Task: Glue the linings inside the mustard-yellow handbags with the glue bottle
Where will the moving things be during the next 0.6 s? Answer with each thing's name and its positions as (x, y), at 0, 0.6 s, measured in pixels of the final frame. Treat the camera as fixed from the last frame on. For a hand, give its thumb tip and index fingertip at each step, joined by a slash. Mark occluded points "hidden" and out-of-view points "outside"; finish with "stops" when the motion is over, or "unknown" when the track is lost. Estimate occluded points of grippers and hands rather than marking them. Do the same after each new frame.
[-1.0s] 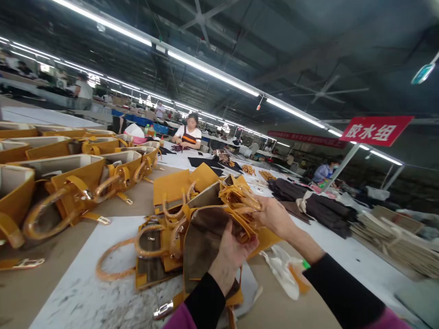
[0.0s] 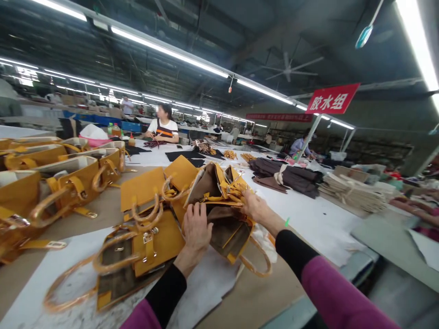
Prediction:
bunch of mustard-yellow handbags: (221, 208) (201, 199)
left hand: (208, 221)/(205, 205) (182, 195)/(186, 191)
right hand: (245, 208)/(244, 198) (222, 226)/(224, 196)

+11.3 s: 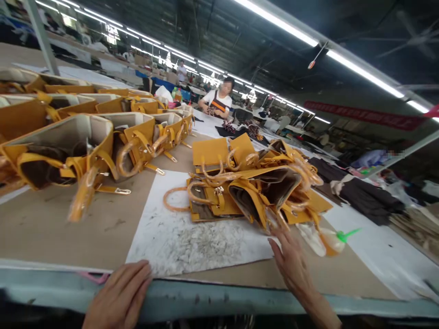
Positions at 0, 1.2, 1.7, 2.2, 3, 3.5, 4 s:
stained white paper sheet: (195, 236) (197, 235) (218, 242) (220, 245) (226, 252) stops
right hand: (276, 239)/(273, 232) (286, 239)/(288, 241) (288, 240)/(300, 251) unknown

